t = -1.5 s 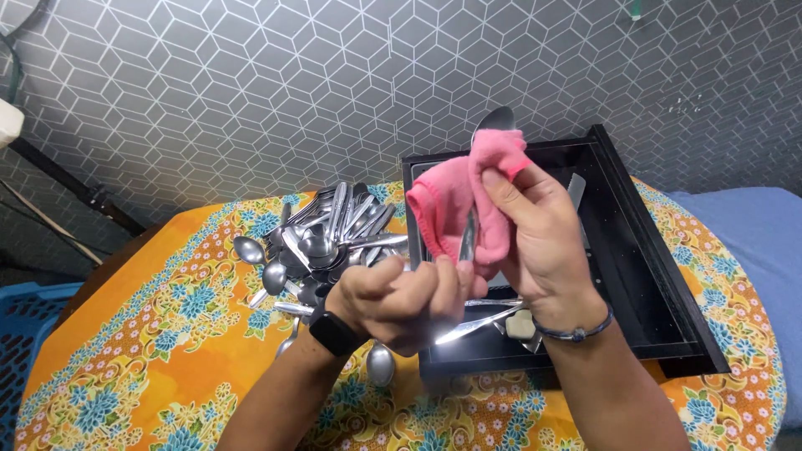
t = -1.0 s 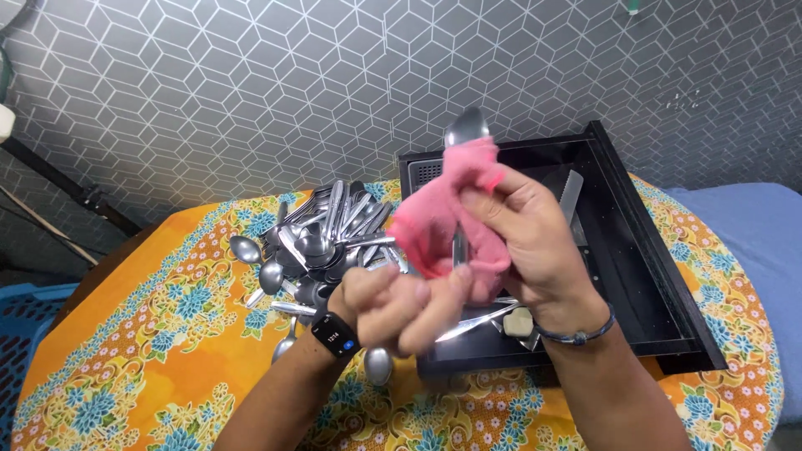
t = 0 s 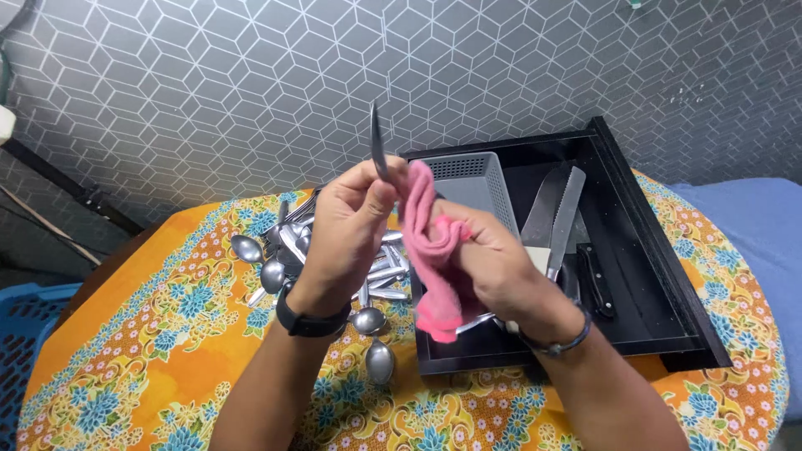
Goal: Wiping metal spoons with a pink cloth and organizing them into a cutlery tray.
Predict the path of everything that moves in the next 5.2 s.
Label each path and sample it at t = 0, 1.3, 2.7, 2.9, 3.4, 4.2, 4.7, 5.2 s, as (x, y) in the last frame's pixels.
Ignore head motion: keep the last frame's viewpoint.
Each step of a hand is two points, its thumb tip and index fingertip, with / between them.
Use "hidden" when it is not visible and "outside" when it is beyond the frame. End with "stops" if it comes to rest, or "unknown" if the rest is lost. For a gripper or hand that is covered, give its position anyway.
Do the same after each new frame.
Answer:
pink cloth: (432, 251) (620, 171) (587, 169) (531, 169) (510, 167) (493, 176) stops
metal spoon: (386, 182) (460, 238) hidden hidden hidden hidden hidden hidden
left hand: (394, 180)/(411, 186) (465, 202)/(460, 204) (450, 227)/(452, 202) (458, 224)/(455, 200) (303, 214)/(299, 203) (344, 266)/(319, 226) (312, 253)/(306, 242) (291, 238)/(285, 245)
right hand: (427, 226)/(429, 252) (658, 158)/(662, 174) (621, 149)/(612, 163) (557, 159)/(546, 159) (534, 162)/(520, 158) (517, 164)/(498, 164) (512, 162)/(494, 165) (508, 162)/(488, 167)

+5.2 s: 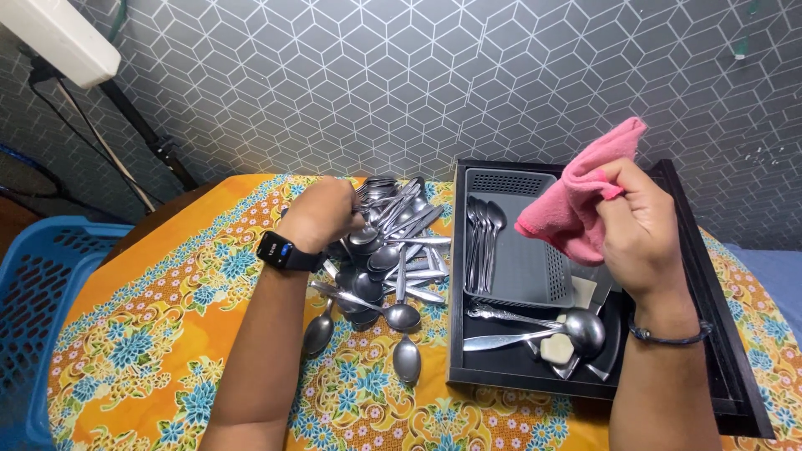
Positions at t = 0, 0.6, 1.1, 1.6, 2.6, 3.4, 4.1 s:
pink cloth: (576, 200) (507, 214) (465, 257) (498, 260) (629, 183) (638, 223) (548, 245)
metal spoon: hidden (392, 230) (415, 236) (453, 218) (451, 196) (579, 191) (502, 245)
metal spoon: hidden (386, 230) (408, 235) (444, 221) (451, 199) (405, 195) (464, 220)
left hand: (351, 222)/(344, 227) (399, 231)/(414, 241) (441, 234)/(423, 254) (448, 176)/(457, 166) (457, 191)/(483, 220) (422, 166)/(393, 103) (493, 209)/(490, 208)
right hand: (601, 188)/(579, 189) (532, 263)/(510, 252) (470, 285)/(466, 279) (492, 262)/(488, 254) (694, 178)/(688, 149) (681, 176)/(707, 158) (551, 213)/(552, 203)

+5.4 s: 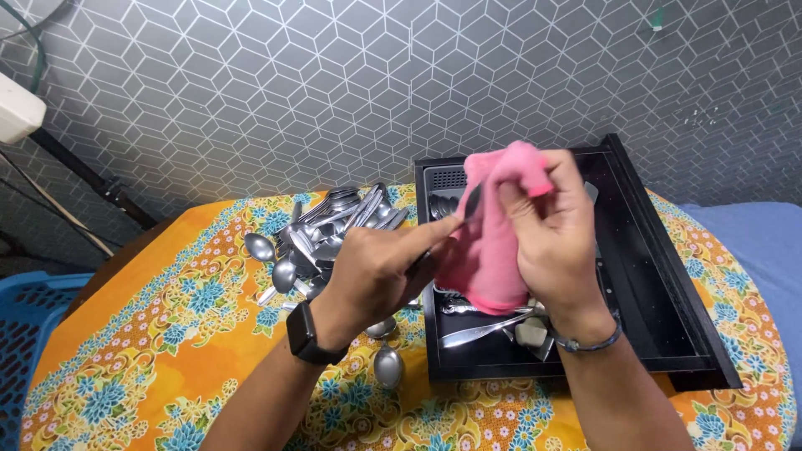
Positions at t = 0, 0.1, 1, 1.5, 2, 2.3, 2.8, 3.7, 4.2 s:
pink cloth: (493, 225) (490, 216) (496, 170) (483, 172) (509, 175) (521, 179) (480, 186) (505, 181) (486, 180)
metal spoon: (449, 232) (450, 232) (466, 235) (456, 235) (482, 249) (478, 244) (476, 238) (471, 225) hidden
metal spoon: hidden hidden (434, 278) (397, 273) (432, 289) (420, 291) (429, 284) (414, 273) (397, 254)
left hand: (450, 252)/(456, 222) (451, 244)/(460, 220) (457, 252)/(475, 232) (448, 260)/(450, 235) (469, 275)/(484, 246) (463, 272)/(476, 242) (439, 270)/(473, 238) (449, 254)/(466, 222) (438, 236)/(453, 207)
right hand: (500, 187)/(513, 181) (485, 202)/(503, 191) (504, 213)/(493, 206) (500, 218)/(497, 191) (515, 203)/(521, 165) (542, 196)/(544, 178) (485, 219)/(479, 176) (494, 233)/(508, 213) (512, 246)/(494, 219)

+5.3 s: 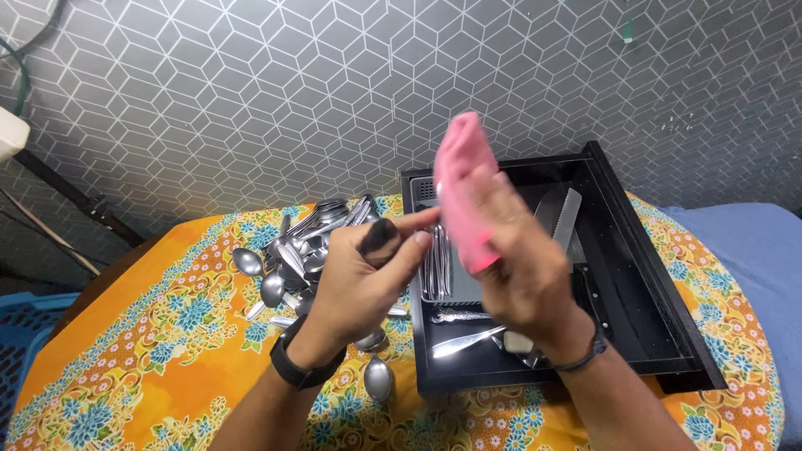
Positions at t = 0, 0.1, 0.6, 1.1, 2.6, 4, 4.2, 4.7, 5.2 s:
pink cloth: (464, 188) (446, 195) (470, 191) (470, 179) (534, 221) (501, 228) (513, 222) (503, 221) (480, 235)
metal spoon: hidden hidden (441, 225) hidden (475, 242) (477, 263) (475, 263) (467, 256) (457, 265)
metal spoon: (376, 243) (369, 238) (400, 240) (400, 246) (419, 270) (439, 274) (439, 281) (436, 275) (430, 271)
left hand: (425, 238)/(441, 216) (424, 234)/(440, 221) (439, 240)/(435, 238) (441, 245)/(441, 245) (452, 278)/(462, 253) (479, 285)/(449, 304) (466, 289)/(440, 303) (462, 289)/(449, 288) (465, 281)/(439, 295)
right hand: (481, 249)/(468, 226) (460, 257)/(441, 242) (484, 236)/(482, 184) (485, 238)/(472, 221) (571, 186)/(571, 167) (493, 225)/(516, 230) (506, 220)/(530, 229) (498, 217)/(510, 214) (469, 231)/(479, 229)

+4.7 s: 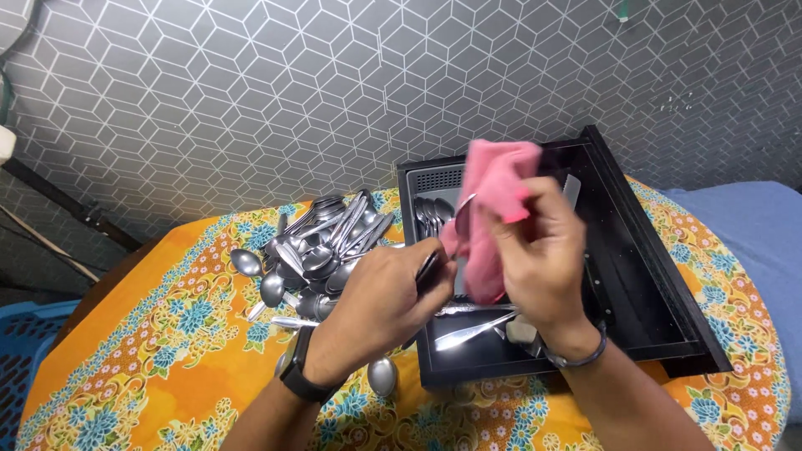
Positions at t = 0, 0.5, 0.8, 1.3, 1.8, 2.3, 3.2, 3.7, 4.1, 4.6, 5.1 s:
pink cloth: (491, 210) (468, 227) (497, 210) (452, 251) (483, 230) (522, 204) (485, 218) (523, 207) (528, 232) (443, 275) (439, 262)
metal spoon: (456, 248) (446, 258) (453, 240) (426, 271) (453, 237) (505, 199) (494, 186) (506, 214) (530, 200) (417, 231) (414, 212)
metal spoon: (426, 269) (419, 265) (406, 255) (391, 274) (410, 257) (429, 266) (418, 259) (449, 272) (443, 285) (363, 236) (375, 233)
left hand: (452, 282)/(439, 282) (455, 274)/(430, 289) (445, 258)/(429, 279) (420, 290)/(403, 294) (456, 256)/(437, 266) (456, 262)/(474, 225) (447, 250)/(460, 220) (464, 268)/(482, 242) (481, 297)/(496, 267) (442, 234)/(422, 241) (425, 212)/(422, 212)
right hand: (486, 207)/(498, 204) (457, 223)/(468, 220) (487, 198)/(501, 194) (481, 262)/(450, 266) (473, 217)/(482, 213) (531, 177)/(544, 153) (482, 202)/(490, 199) (543, 177)/(528, 149) (552, 203)/(497, 204) (443, 287)/(445, 284) (439, 270)/(441, 280)

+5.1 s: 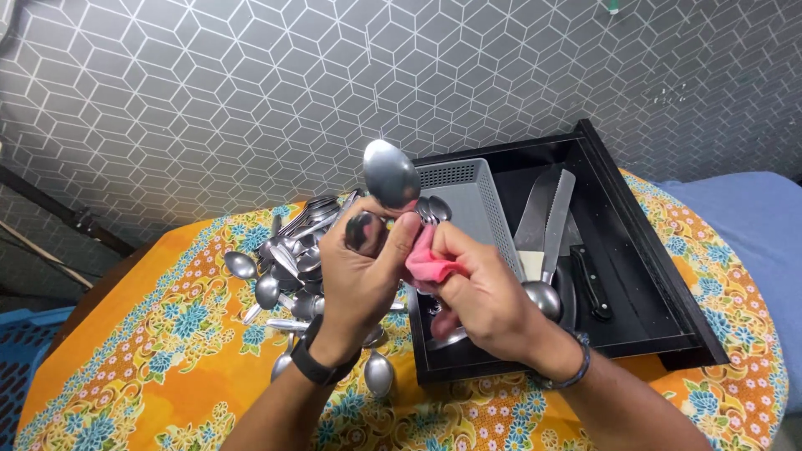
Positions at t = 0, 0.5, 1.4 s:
pink cloth: (429, 263) (433, 272) (603, 196)
metal spoon: (402, 213) (403, 227) (457, 221)
left hand: (413, 213)/(411, 213) (420, 235)/(403, 256) (464, 219)/(474, 215)
right hand: (428, 271)/(431, 280) (427, 279)/(438, 291) (623, 177)/(606, 156)

